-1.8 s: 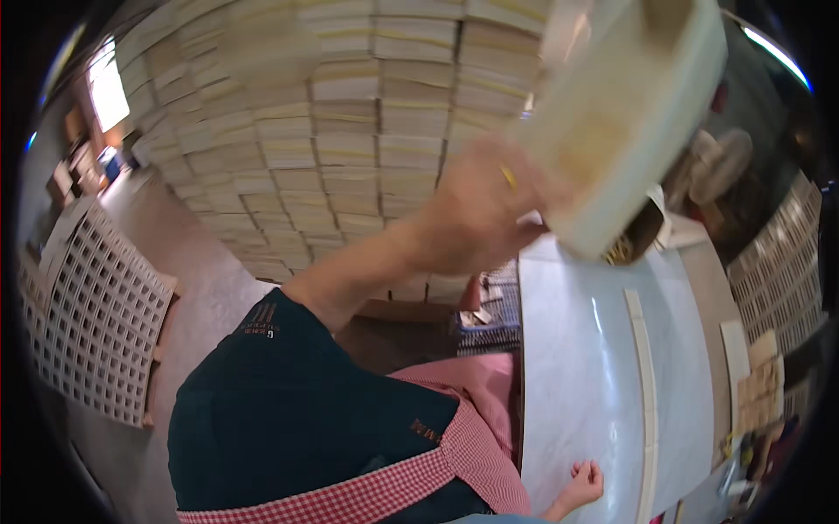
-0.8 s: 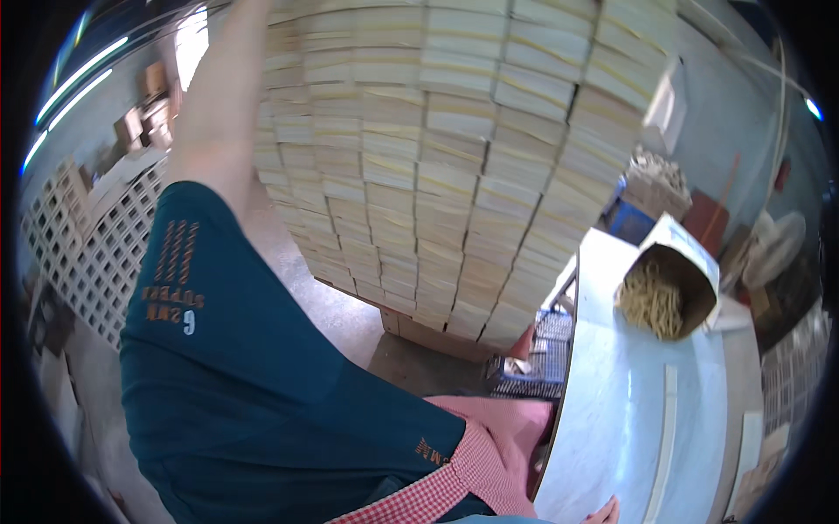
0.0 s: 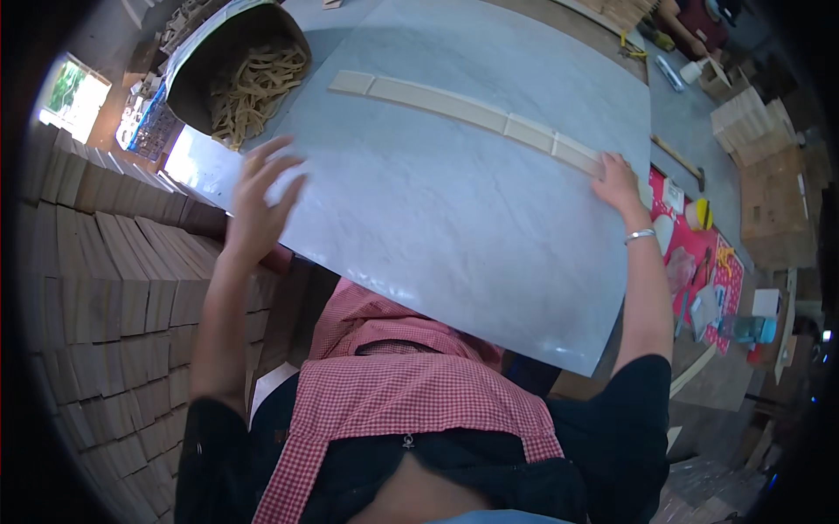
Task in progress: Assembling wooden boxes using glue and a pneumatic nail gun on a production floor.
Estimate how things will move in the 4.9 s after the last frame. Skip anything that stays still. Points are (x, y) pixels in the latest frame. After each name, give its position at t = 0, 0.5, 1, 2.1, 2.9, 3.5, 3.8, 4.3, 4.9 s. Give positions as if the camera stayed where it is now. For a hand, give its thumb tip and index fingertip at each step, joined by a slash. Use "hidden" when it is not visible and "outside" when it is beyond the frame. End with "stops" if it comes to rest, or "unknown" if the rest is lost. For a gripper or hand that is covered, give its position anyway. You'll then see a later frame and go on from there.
foldable wooden box frame strip: (472, 113) (492, 132) (483, 168) (385, 221) (378, 214) (365, 203) (363, 200) (367, 200) (394, 213)
tan rubber band: hidden hidden hidden hidden hidden hidden hidden (368, 75) (348, 180)
left hand: (299, 179)/(299, 161) (355, 73)/(373, 54) (326, 157)/(334, 147) (362, 170)/(361, 175) (361, 234)/(353, 173) (367, 244)/(356, 183) (369, 246)/(362, 185) (363, 243)/(357, 180) (360, 245)/(353, 172)
right hand: (601, 177)/(604, 156) (624, 239)/(625, 228) (583, 218)/(583, 213) (436, 232)/(445, 228) (386, 243)/(362, 218) (325, 171)/(321, 165) (291, 104)/(295, 101) (363, 82)/(369, 86) (355, 189)/(361, 189)

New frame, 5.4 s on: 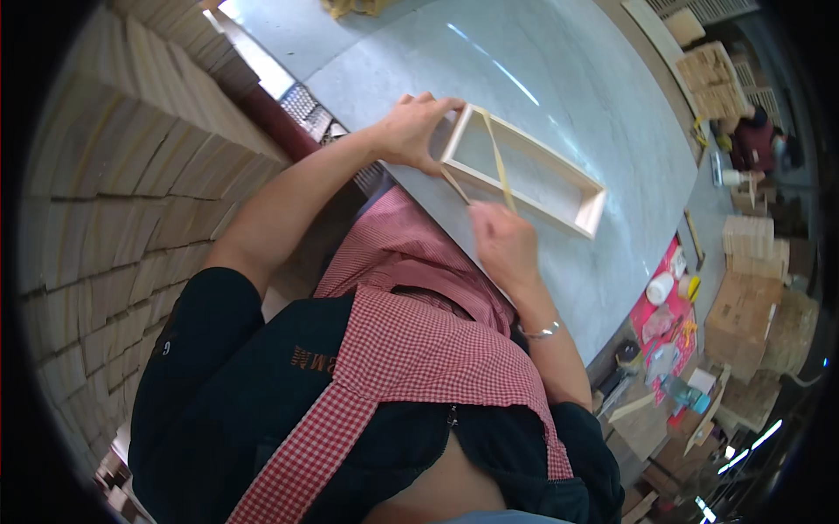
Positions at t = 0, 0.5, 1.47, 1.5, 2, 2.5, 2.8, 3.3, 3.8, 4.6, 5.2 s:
foldable wooden box frame strip: (524, 169) (518, 170) (521, 176) (521, 176) (528, 181) (557, 196) (557, 196) (559, 189) (551, 188) stops
white glue bottle with red nozzle: (661, 288) (661, 288) (661, 288) (661, 288) (661, 288) (661, 288) (659, 282) (682, 322) (668, 291) (557, 194) (573, 164)
left hand: (439, 167)/(459, 106) (426, 171)/(449, 109) (440, 140)/(438, 138) (439, 140)/(436, 137) (440, 138)/(439, 131) (455, 157)/(455, 152) (423, 147)/(426, 144) (539, 205)/(549, 191) (557, 220)/(568, 195) (509, 273)/(526, 240) (508, 274)/(519, 243)
right hand: (476, 216)/(479, 216) (591, 225)/(601, 193) (572, 248)/(587, 223) (573, 247)/(587, 223) (578, 253)/(578, 241) (642, 262)/(654, 264) (651, 270)/(659, 290) (687, 335)/(678, 334) (683, 313)/(677, 298) (554, 202)/(582, 184) (565, 165)/(595, 158)

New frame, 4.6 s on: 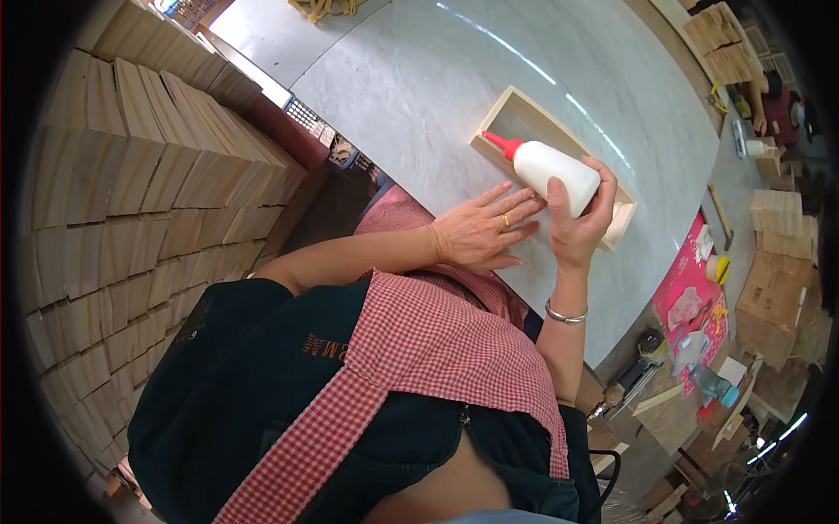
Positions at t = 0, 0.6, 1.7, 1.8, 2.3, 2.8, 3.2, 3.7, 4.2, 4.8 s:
white glue bottle with red nozzle: (553, 173) (568, 139) (647, 228) (652, 237) (659, 263) (638, 290) (551, 186) (596, 238) (632, 296) (678, 286)
left hand: (515, 260)/(532, 225) (515, 261)/(525, 228) (511, 257)/(519, 225) (510, 256)/(520, 225) (511, 254)/(517, 224) (509, 252)/(517, 220) (512, 257)/(523, 226) (512, 256)/(523, 224) (508, 254)/(518, 224) (506, 243)/(529, 225)
right hand: (553, 182)/(584, 160) (563, 141)/(597, 131) (649, 227)/(670, 231) (654, 236)/(673, 240) (660, 266)/(679, 270) (642, 293)/(658, 290) (551, 189)/(581, 180) (600, 240)/(623, 235) (637, 298)/(656, 297) (672, 286)/(682, 302)

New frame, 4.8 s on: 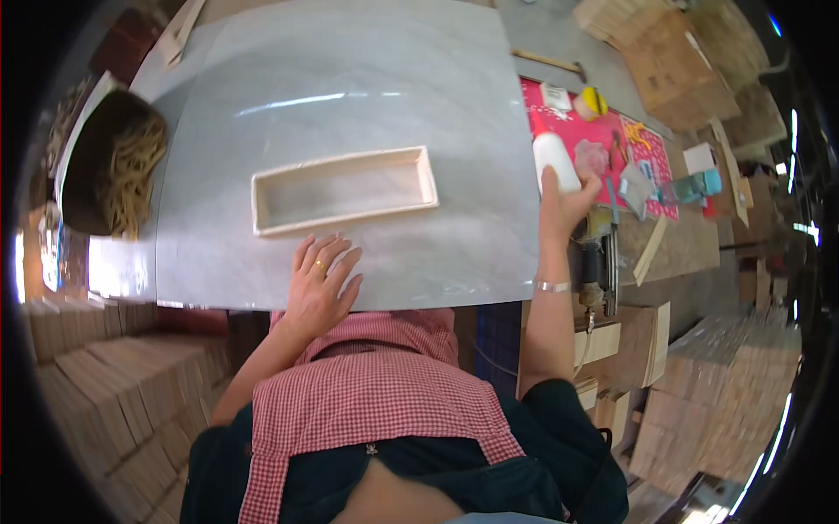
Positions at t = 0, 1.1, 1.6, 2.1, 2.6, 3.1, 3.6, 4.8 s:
foldable wooden box frame strip: (345, 190) (345, 221) (358, 215) (360, 225) (360, 225) (351, 235) (344, 236) (360, 225)
white glue bottle with red nozzle: (554, 162) (575, 139) stops
thin rectangular wooden panel: hidden (596, 339) (678, 328) (408, 133) (339, 214) (333, 225) (332, 228) (362, 213)
left hand: (359, 280)/(359, 253) (336, 261)/(342, 245) (320, 244)/(325, 222) (224, 241)/(222, 227) (244, 243)/(244, 232) (274, 251)/(267, 238) (271, 252)/(265, 240) (266, 263)/(257, 254)
right hand: (549, 168)/(574, 170) (572, 327)/(580, 353) (650, 318)/(663, 342) (455, 229)/(471, 153) (413, 249)/(379, 185) (411, 256)/(378, 195) (409, 248)/(382, 197) (463, 241)/(462, 236)

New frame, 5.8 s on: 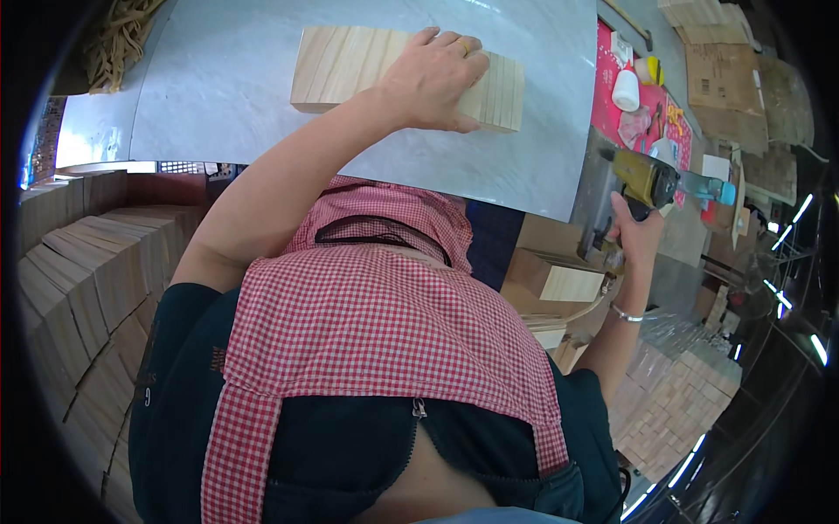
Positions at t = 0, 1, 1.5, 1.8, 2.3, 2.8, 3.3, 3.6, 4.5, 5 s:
foldable wooden box frame strip: (408, 92) (405, 92) (431, 84) (432, 86) (428, 83) (431, 81) (413, 76) (399, 72) (428, 84) (428, 86)
thin rectangular wooden panel: (408, 76) (406, 78) (431, 72) (433, 74) (429, 70) (429, 67) (416, 63) (417, 58) (442, 70) (441, 72)
yellow pneumatic nail gun: (638, 183) (592, 150) (562, 135) (562, 135) (522, 126) (465, 121) (466, 128) (577, 165) (535, 211) (546, 203)
left hand: (466, 112)/(469, 71) (375, 72)/(375, 25) (365, 98)/(375, 53) (368, 100)/(378, 56) (349, 118)/(357, 63) (357, 116)/(358, 56) (357, 122)/(345, 38) (407, 173)/(406, 127) outside outside
right hand: (615, 199)/(623, 204) (567, 182)/(578, 180) (540, 169)/(551, 166) (539, 174)/(551, 170) (501, 168)/(517, 149) (435, 170)/(454, 153) (442, 173)/(462, 144) (546, 197)/(568, 182) (503, 241)/(521, 219) (520, 233)/(535, 211)

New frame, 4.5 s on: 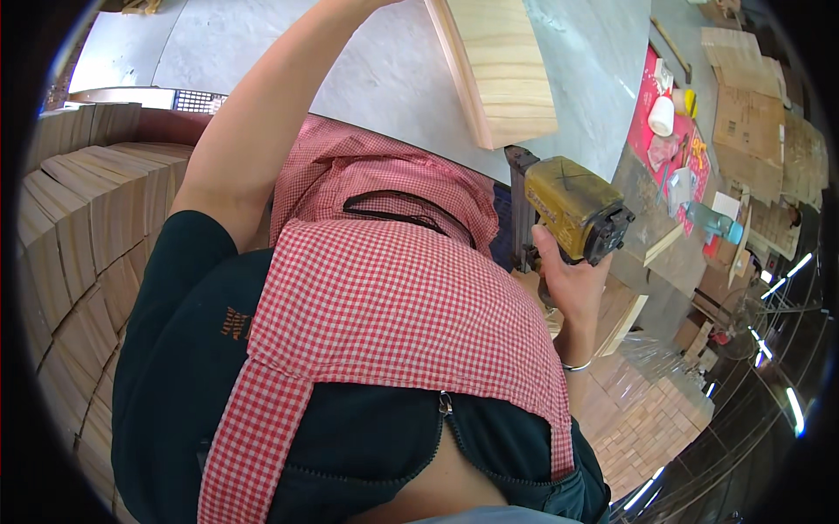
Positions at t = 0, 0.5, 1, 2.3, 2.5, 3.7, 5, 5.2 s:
foldable wooden box frame strip: (485, 65) (485, 68) (482, 70) (471, 56) (471, 61) (505, 73) (500, 64) (499, 65)
thin rectangular wooden panel: (502, 55) (500, 57) (496, 59) (477, 42) (476, 48) (510, 61) (508, 51) (507, 52)
yellow pneumatic nail gun: (572, 210) (583, 204) (599, 178) (618, 221) (626, 202) (616, 154) (544, 123) (544, 125)
left hand: outside outside outside (477, 68)/(531, 25) (492, 86)/(511, 28) (467, 78)/(483, 16) (423, 89)/outside (423, 87)/outside
right hand: (538, 233)/(557, 215) (556, 227)/(571, 210) (577, 208)/(587, 196) (589, 235)/(594, 232) (602, 217)/(600, 222) (593, 176)/(596, 186) (506, 164)/(524, 147) (503, 162)/(520, 153)

